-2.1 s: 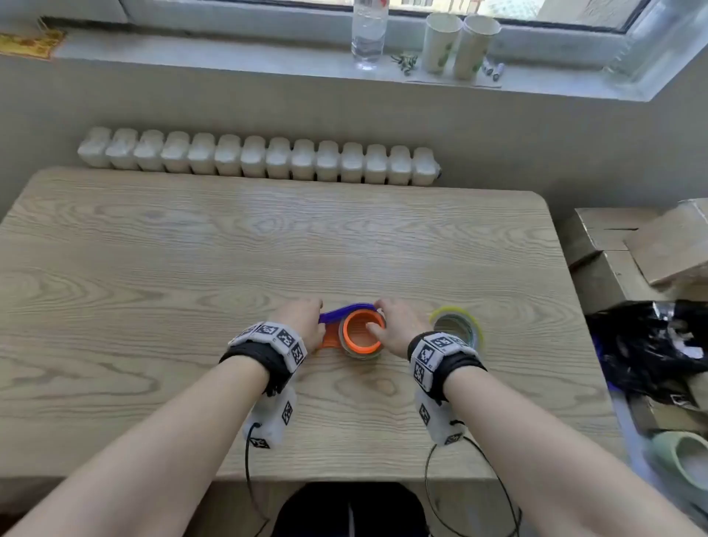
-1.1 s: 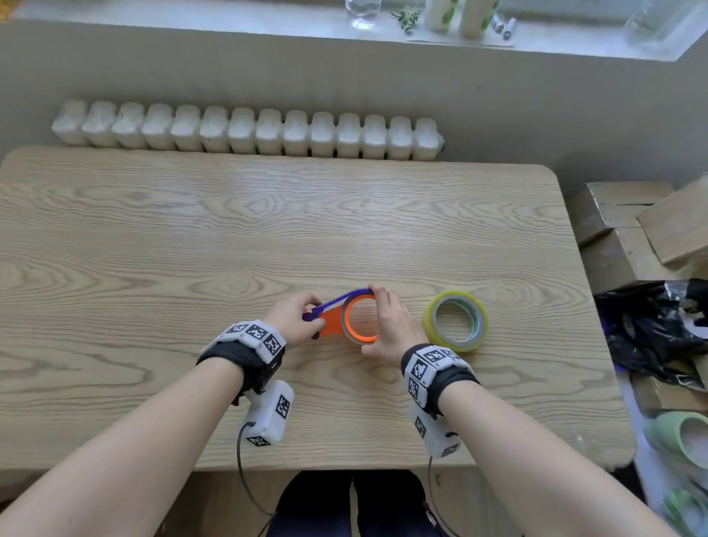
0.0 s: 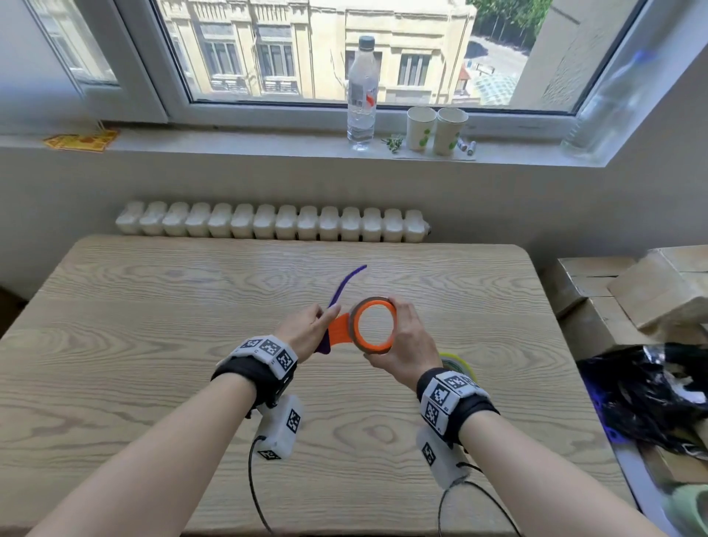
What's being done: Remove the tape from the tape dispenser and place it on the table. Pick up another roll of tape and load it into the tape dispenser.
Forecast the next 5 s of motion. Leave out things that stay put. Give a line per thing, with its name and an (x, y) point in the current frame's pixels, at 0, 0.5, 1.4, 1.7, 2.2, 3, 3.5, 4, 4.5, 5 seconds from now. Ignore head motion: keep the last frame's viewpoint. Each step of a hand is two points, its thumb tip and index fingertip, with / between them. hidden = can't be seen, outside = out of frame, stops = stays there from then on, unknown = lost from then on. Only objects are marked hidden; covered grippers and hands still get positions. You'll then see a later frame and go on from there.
orange and purple tape dispenser: (351, 326) (333, 315) (326, 324) (337, 333) (367, 348) (353, 332) (355, 310) (356, 313) (359, 313) (364, 306)
thin, nearly empty tape roll: (374, 326) (379, 311) (373, 355) stops
full yellow tape roll: (456, 368) (456, 368) (456, 368) (456, 368) (444, 370) (423, 308) (381, 298) (383, 303) (385, 315) (387, 323)
left hand: (337, 303)/(325, 329) (314, 297)/(306, 326) (306, 307)/(305, 337) (320, 315)/(311, 346) (352, 330)/(343, 357) (332, 315)/(319, 343) (345, 290)/(332, 322) (349, 287)/(348, 278) (347, 290)/(359, 283) (319, 254)/(339, 273)
right hand: (365, 353)/(388, 295) (364, 340)/(398, 288) (364, 373)/(385, 332) (363, 376)/(387, 329) (414, 401)/(449, 344) (395, 335)/(440, 281) (361, 333)/(394, 259) (364, 338)/(392, 264) (382, 302)/(380, 260) (393, 297)/(395, 289)

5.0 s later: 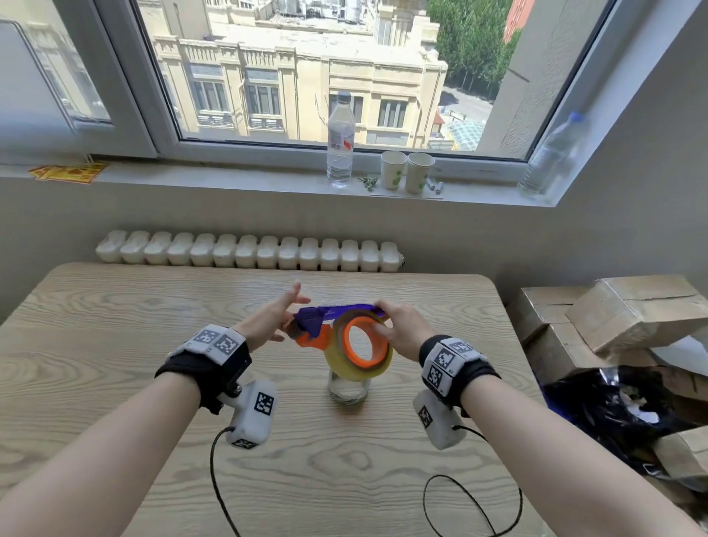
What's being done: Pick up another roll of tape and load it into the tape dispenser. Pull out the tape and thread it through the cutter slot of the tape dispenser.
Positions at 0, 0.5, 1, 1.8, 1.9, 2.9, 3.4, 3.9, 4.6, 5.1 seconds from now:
orange and purple tape dispenser: (338, 330) (344, 279) (348, 278) (357, 270) (355, 268) (355, 269) (357, 269) (353, 269) (354, 265) (356, 259)
full yellow tape roll: (358, 344) (342, 316) (343, 316) (353, 308) (352, 307) (356, 308) (352, 308) (344, 304) (344, 301) (348, 296)
left hand: (298, 282)/(316, 299) (331, 316)/(349, 303) (345, 305)/(358, 301) (342, 286)/(357, 292) (341, 286)/(356, 290) (340, 277)/(359, 286) (374, 320)/(360, 292) (364, 333)/(366, 295) (370, 312)/(368, 288) (371, 312)/(368, 282)
right hand: (366, 322)/(369, 315) (360, 313)/(357, 311) (361, 306)/(365, 311) (361, 277)/(354, 296) (355, 285)/(351, 297) (352, 284)/(346, 288) (356, 271)/(346, 295) (350, 267)/(350, 296) (348, 274)/(346, 294) (350, 277)/(344, 284)

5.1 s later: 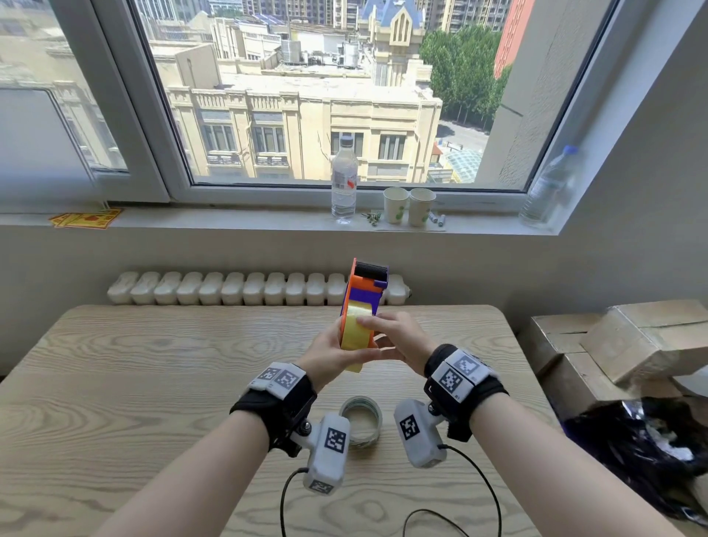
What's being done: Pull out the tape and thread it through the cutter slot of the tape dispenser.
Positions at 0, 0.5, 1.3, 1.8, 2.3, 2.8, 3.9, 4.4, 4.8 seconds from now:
orange and purple tape dispenser: (363, 298) (366, 298) (357, 298) (364, 303) (359, 301) (354, 300) (350, 305) (357, 316) (356, 321)
full yellow tape roll: (356, 335) (359, 334) (355, 333) (362, 338) (353, 337) (350, 339) (346, 345) (351, 352) (352, 359)
left hand: (380, 351)/(375, 321) (382, 360)/(375, 324) (380, 344)/(374, 321) (385, 347)/(379, 332) (378, 347)/(373, 326) (370, 354)/(365, 326) (366, 361)/(364, 336) (375, 369)/(369, 351) (373, 379)/(367, 360)
right hand: (358, 316)/(352, 323) (359, 319)/(352, 327) (367, 319)/(360, 306) (380, 327)/(381, 328) (361, 325)/(358, 320) (342, 338)/(344, 314) (341, 341)/(336, 317) (372, 345)/(365, 339) (358, 329)/(360, 328)

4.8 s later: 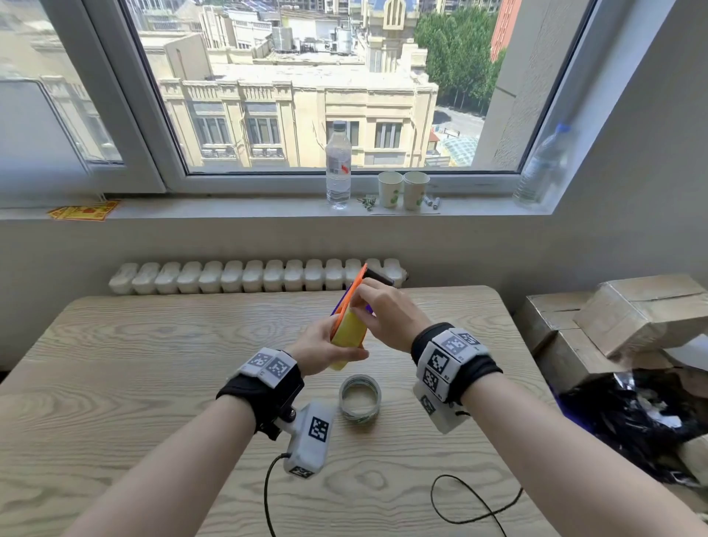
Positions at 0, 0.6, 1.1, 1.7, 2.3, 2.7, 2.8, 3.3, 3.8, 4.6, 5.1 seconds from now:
orange and purple tape dispenser: (352, 298) (352, 311) (359, 331) (354, 322) (351, 316) (350, 307) (350, 307) (351, 314) (353, 317) (361, 319) (360, 317)
full yellow tape roll: (348, 334) (345, 341) (340, 346) (333, 343) (327, 338) (328, 333) (327, 333) (329, 337) (326, 341) (333, 341) (332, 340)
left hand: (369, 352)/(363, 335) (366, 354)/(362, 340) (361, 352)/(362, 339) (355, 338)/(350, 339) (350, 323)/(341, 338) (346, 312)/(342, 328) (345, 308)/(343, 328) (354, 324)/(347, 334) (349, 331)/(347, 335) stops
right hand: (354, 305)/(356, 305) (357, 313)/(357, 311) (359, 312)/(356, 307) (361, 305)/(360, 303) (361, 284)/(364, 284) (368, 274)/(369, 276) (364, 273)/(365, 276) (360, 276)/(361, 278) (376, 274)/(376, 278) (386, 282)/(386, 286) (387, 284)/(391, 280)

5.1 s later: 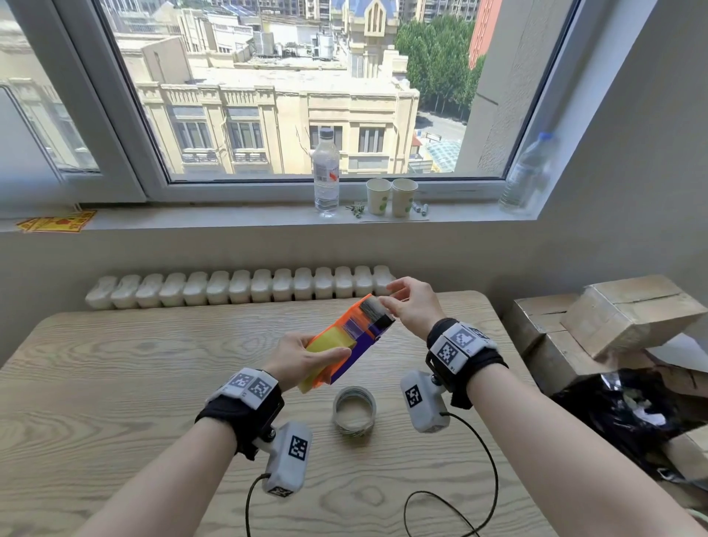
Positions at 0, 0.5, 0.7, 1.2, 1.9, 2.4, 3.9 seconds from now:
orange and purple tape dispenser: (355, 331) (353, 314) (358, 311) (365, 313) (384, 332) (369, 347) (415, 377)
full yellow tape roll: (327, 355) (325, 342) (331, 340) (340, 342) (369, 362) (357, 385) (411, 400)
left hand: (349, 350)/(342, 356) (345, 323)/(337, 331) (350, 315)/(341, 331) (360, 334)/(345, 321) (381, 346)/(372, 306) (374, 344)/(368, 302) (394, 402)/(386, 387)
right hand: (381, 295)/(385, 291) (354, 342)/(355, 324) (351, 342)/(358, 317) (355, 341)/(367, 320) (382, 347)/(388, 333) (372, 363)/(368, 348) (418, 386)/(425, 384)

